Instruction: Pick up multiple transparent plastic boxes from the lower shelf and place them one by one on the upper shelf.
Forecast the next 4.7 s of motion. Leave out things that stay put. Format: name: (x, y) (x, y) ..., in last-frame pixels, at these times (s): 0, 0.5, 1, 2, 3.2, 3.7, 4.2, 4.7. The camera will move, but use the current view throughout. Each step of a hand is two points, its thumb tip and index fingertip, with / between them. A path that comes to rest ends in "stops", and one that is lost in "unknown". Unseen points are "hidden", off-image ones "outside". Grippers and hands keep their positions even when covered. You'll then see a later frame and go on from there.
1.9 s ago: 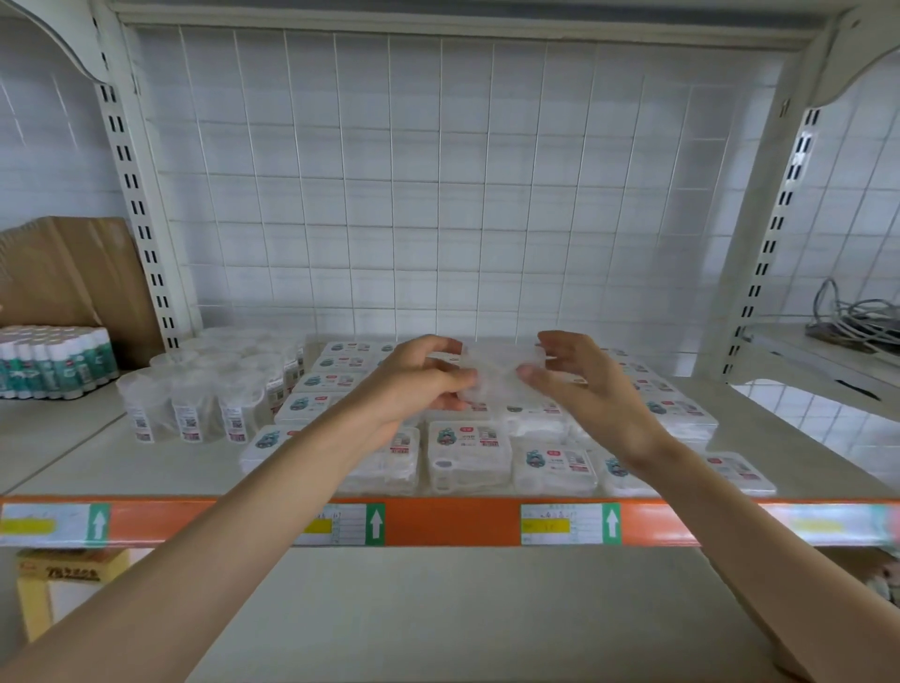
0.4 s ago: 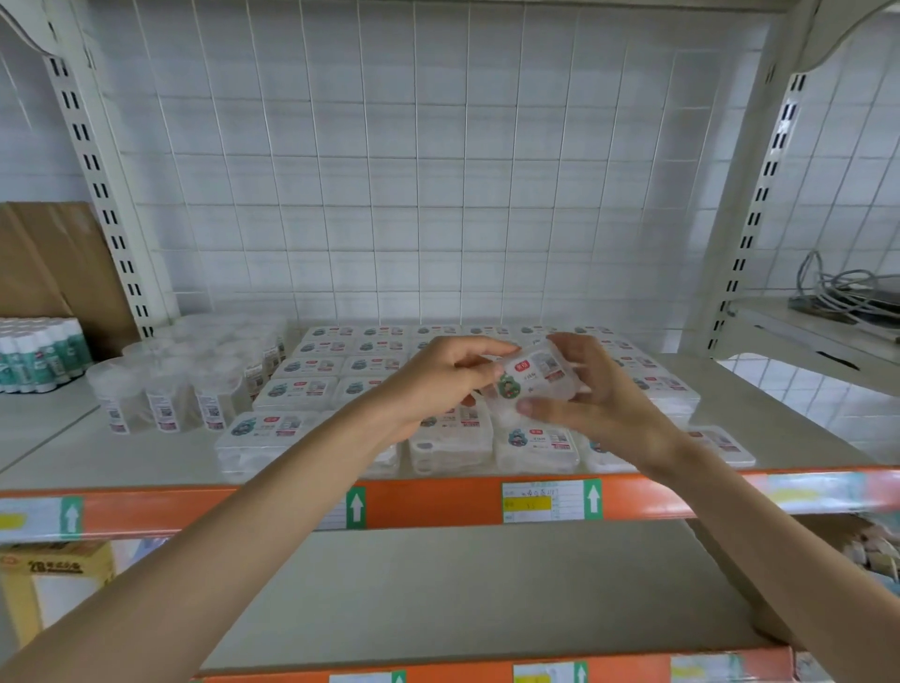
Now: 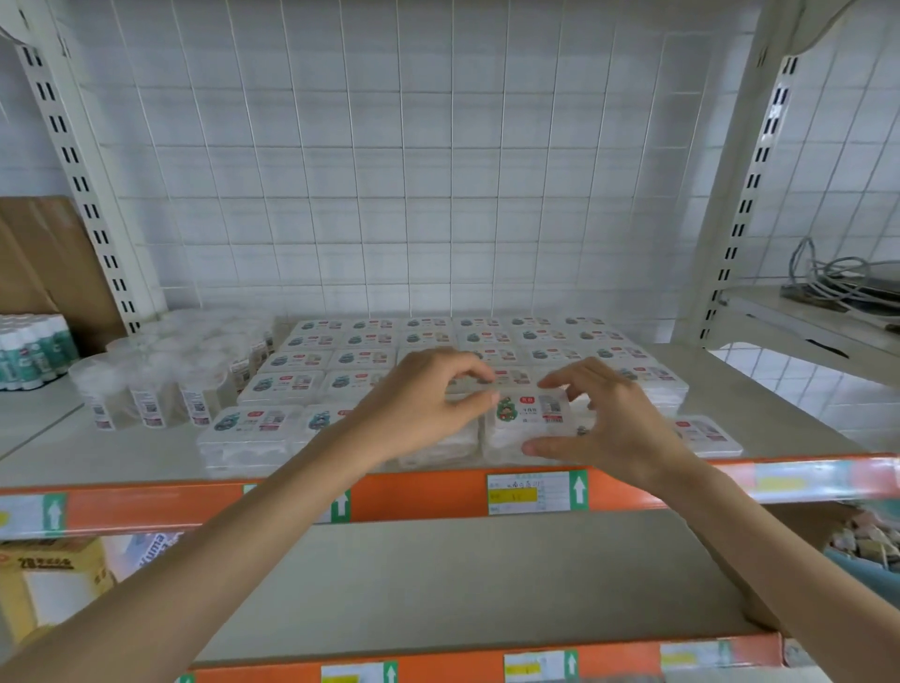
clear rectangular plastic box with label: (537, 418) (512, 417) stops
left hand: (498, 393)/(498, 374) (529, 426)/(518, 395) (643, 437)/(631, 400) (630, 443)/(612, 372) (454, 450)/(453, 387) (287, 463)/(294, 394) (274, 450)/(295, 398) (280, 452)/(296, 403)
right hand: (524, 450)/(537, 386) (551, 438)/(553, 395) (688, 458)/(678, 426) (664, 440)/(638, 381) (505, 448)/(489, 397) (345, 460)/(345, 407) (354, 445)/(350, 405) (345, 452)/(343, 403)

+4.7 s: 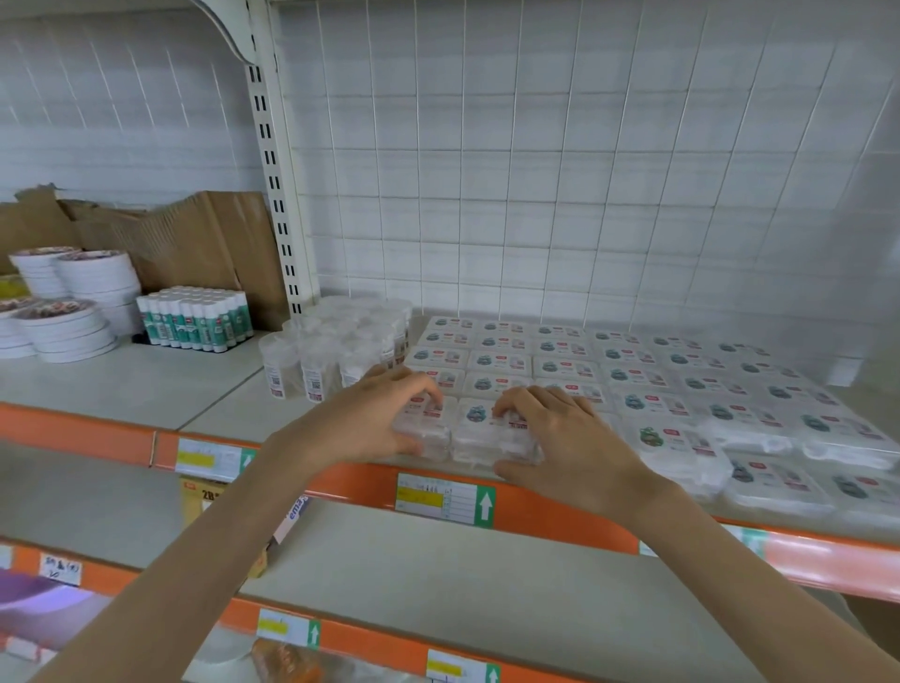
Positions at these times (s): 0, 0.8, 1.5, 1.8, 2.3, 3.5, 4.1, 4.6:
left hand: (429, 446)/(445, 402) (303, 351)/(326, 323) (325, 361)/(331, 332) (323, 363)/(328, 330) (260, 355)/(281, 338) (282, 356)/(279, 339) (284, 358)/(286, 314) (309, 358)/(323, 319)
right hand: (492, 458)/(492, 409) (343, 359)/(362, 340) (351, 363)/(348, 343) (351, 366)/(350, 342) (324, 361)/(325, 333) (323, 369)/(324, 333) (328, 360)/(340, 311) (335, 365)/(363, 322)

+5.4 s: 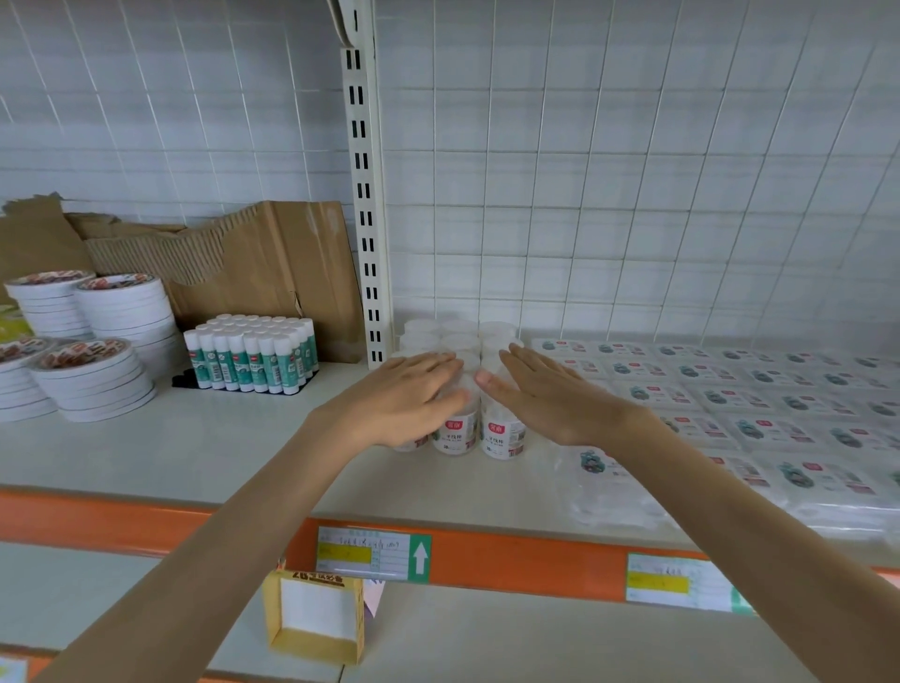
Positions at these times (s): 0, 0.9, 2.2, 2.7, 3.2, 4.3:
left hand: (469, 387)/(463, 353) (644, 380)/(582, 353) (758, 379)/(690, 361) outside/(810, 409) (891, 540)/(808, 411) outside/(851, 404)
right hand: (480, 378)/(502, 345) (670, 381)/(681, 364) (826, 374)/(819, 353) outside/(840, 403) outside/(826, 405) outside/(890, 389)

